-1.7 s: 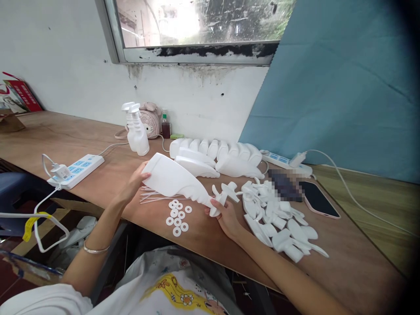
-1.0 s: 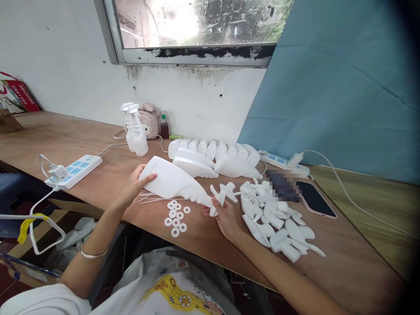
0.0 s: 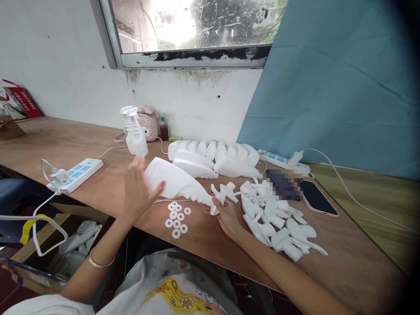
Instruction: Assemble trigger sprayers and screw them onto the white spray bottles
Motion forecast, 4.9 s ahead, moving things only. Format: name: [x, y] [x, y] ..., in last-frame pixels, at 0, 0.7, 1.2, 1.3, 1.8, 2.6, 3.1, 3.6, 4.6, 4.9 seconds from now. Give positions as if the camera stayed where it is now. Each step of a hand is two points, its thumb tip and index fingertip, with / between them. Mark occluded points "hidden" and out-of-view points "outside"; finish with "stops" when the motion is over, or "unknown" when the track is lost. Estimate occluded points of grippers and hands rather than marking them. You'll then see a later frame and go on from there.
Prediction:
white spray bottle: [173, 181] [149, 175] [136, 162] [141, 162] [146, 162] [148, 145] stops
white trigger sprayer head: [218, 201] [189, 183] [127, 128] [127, 127] [134, 127] [142, 119] [143, 114] stops
left hand: [167, 184]/[153, 162] [183, 179]/[190, 173] [140, 134]/[135, 132] [141, 135]/[136, 132] [152, 150]/[143, 145] [151, 156]/[143, 146] [157, 153]/[150, 143] [176, 177]/[176, 171] [175, 206]/[178, 205] [175, 205]/[175, 205]
right hand: [213, 198]/[210, 197] [217, 197]/[206, 198] [215, 198]/[206, 201] [214, 198]/[206, 201] [210, 199]/[205, 202] [206, 203]/[204, 203] [207, 207]/[205, 204] [217, 205]/[214, 196] [227, 196]/[227, 191] [226, 196]/[221, 192]

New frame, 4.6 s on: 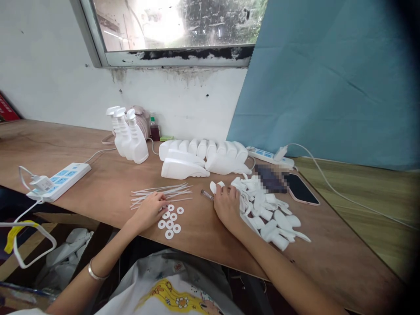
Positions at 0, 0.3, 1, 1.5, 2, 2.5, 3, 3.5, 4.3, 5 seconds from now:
white trigger sprayer head: [216, 187] [212, 187] [186, 211] [182, 214] [185, 214] [187, 213] [189, 215] [186, 214] stops
white ring gasket: hidden [165, 206] [179, 207] [178, 212] [186, 211] [187, 210] [186, 210] [186, 211] [186, 211] hidden
thin white dip tube: hidden hidden hidden hidden hidden hidden hidden [169, 190] [170, 184] [178, 177]
left hand: [167, 207]/[170, 206] [167, 206]/[167, 206] [185, 207]/[184, 206] [185, 219]/[183, 212] [186, 221]/[185, 219] [185, 220]/[184, 217] [187, 221]/[187, 215] [169, 201]/[168, 201] [170, 196]/[170, 193] [184, 197]/[181, 191]
right hand: [219, 193]/[218, 188] [217, 193]/[213, 189] [195, 216]/[188, 208] [193, 219]/[188, 216] [189, 221]/[186, 216] [187, 220]/[188, 217] [188, 221]/[189, 209] stops

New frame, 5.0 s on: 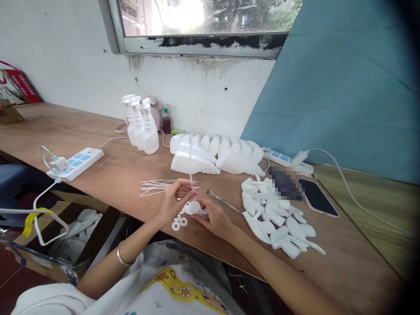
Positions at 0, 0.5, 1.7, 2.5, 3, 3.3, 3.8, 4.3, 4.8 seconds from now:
white trigger sprayer head: [195, 208] [195, 209] [197, 209] [198, 210] [196, 207] [197, 202] [214, 190] [233, 193] [230, 193]
white spray bottle: [192, 164] [192, 164] [192, 164] [192, 164] [192, 164] [192, 164] [190, 165] [137, 154] [131, 160]
thin white dip tube: [191, 171] [194, 176] [206, 182] [203, 182] [202, 178] [192, 167] [181, 168] [199, 172] [192, 174]
left hand: [196, 192]/[192, 186] [196, 196]/[193, 190] [199, 203]/[196, 205] [197, 204]/[195, 208] [181, 173]/[175, 163] [177, 166]/[172, 162] [180, 166]/[173, 160] [119, 152]/[121, 155] [112, 159]/[114, 161]
right hand: [195, 215]/[196, 202] [195, 215]/[195, 201] [195, 215]/[196, 204] [195, 215]/[195, 204] [198, 213]/[200, 204] [200, 209]/[203, 200] [218, 193]/[219, 188] [241, 188]/[239, 185] [238, 189]/[236, 186]

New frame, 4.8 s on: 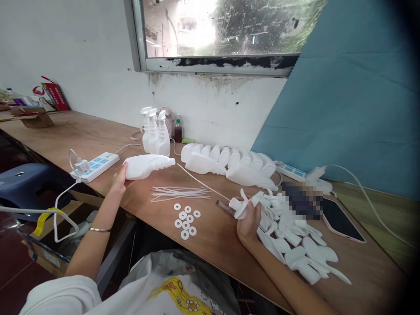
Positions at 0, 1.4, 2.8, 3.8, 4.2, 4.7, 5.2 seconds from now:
white trigger sprayer head: [241, 206] [240, 207] [238, 203] [234, 204] [238, 202] [234, 205] [216, 183]
white spray bottle: [146, 166] [148, 167] [193, 190] [189, 202] [191, 188] [178, 199] [169, 177]
left hand: [128, 163]/[129, 166] [130, 164]/[132, 166] [171, 180]/[172, 180] [176, 212]/[162, 195] [175, 180]/[167, 173] [213, 204]/[224, 188] [196, 181]/[202, 175]
right hand: [249, 201]/[247, 198] [248, 201]/[246, 198] [228, 203]/[230, 201] [228, 200]/[224, 205] [231, 197]/[226, 204] [228, 199]/[222, 209] [232, 200]/[218, 205]

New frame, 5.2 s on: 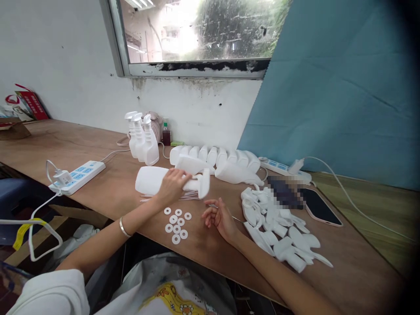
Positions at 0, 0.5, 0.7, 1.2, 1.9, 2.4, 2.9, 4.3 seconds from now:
white trigger sprayer head: [203, 183] [142, 134] [133, 133] [144, 129] [151, 126] [157, 123] stops
white spray bottle: [156, 181] [145, 168] [142, 165] [149, 161] [155, 156] [160, 152] stops
white trigger sprayer head: hidden hidden hidden hidden [248, 195] [249, 192] [200, 210] [199, 217]
white ring gasket: hidden hidden hidden hidden hidden hidden [175, 212] [197, 215]
left hand: [184, 183]/[190, 176] [151, 154]/[146, 147] [148, 163]/[140, 158] [150, 174]/[144, 171] unknown
right hand: [220, 199]/[208, 205] [215, 201]/[207, 206] [213, 202]/[206, 206] [209, 207]/[206, 207] [215, 208]/[211, 205] [239, 202]/[233, 195] [207, 218]/[198, 208] [198, 221]/[200, 209]

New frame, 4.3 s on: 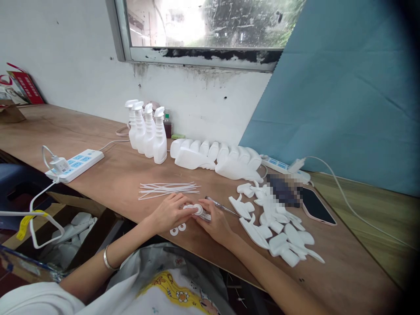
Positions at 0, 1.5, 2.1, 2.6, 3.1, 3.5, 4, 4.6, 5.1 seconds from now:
thin white dip tube: hidden hidden hidden hidden hidden [179, 186] [171, 183] [170, 176] [188, 178]
left hand: [191, 213]/[198, 211] [189, 214]/[192, 213] [190, 217]/[195, 212] [190, 217]/[197, 213] [190, 217]/[196, 217] [174, 200]/[180, 199] [151, 188]/[150, 190] [166, 183]/[170, 179] [201, 202]/[194, 199]
right hand: [197, 214]/[199, 203] [194, 217]/[196, 217] [196, 219]/[201, 211] [197, 219]/[200, 212] [196, 219]/[201, 209] [194, 219]/[200, 209] [195, 218]/[200, 208] [195, 218]/[199, 207] [194, 219]/[196, 208]

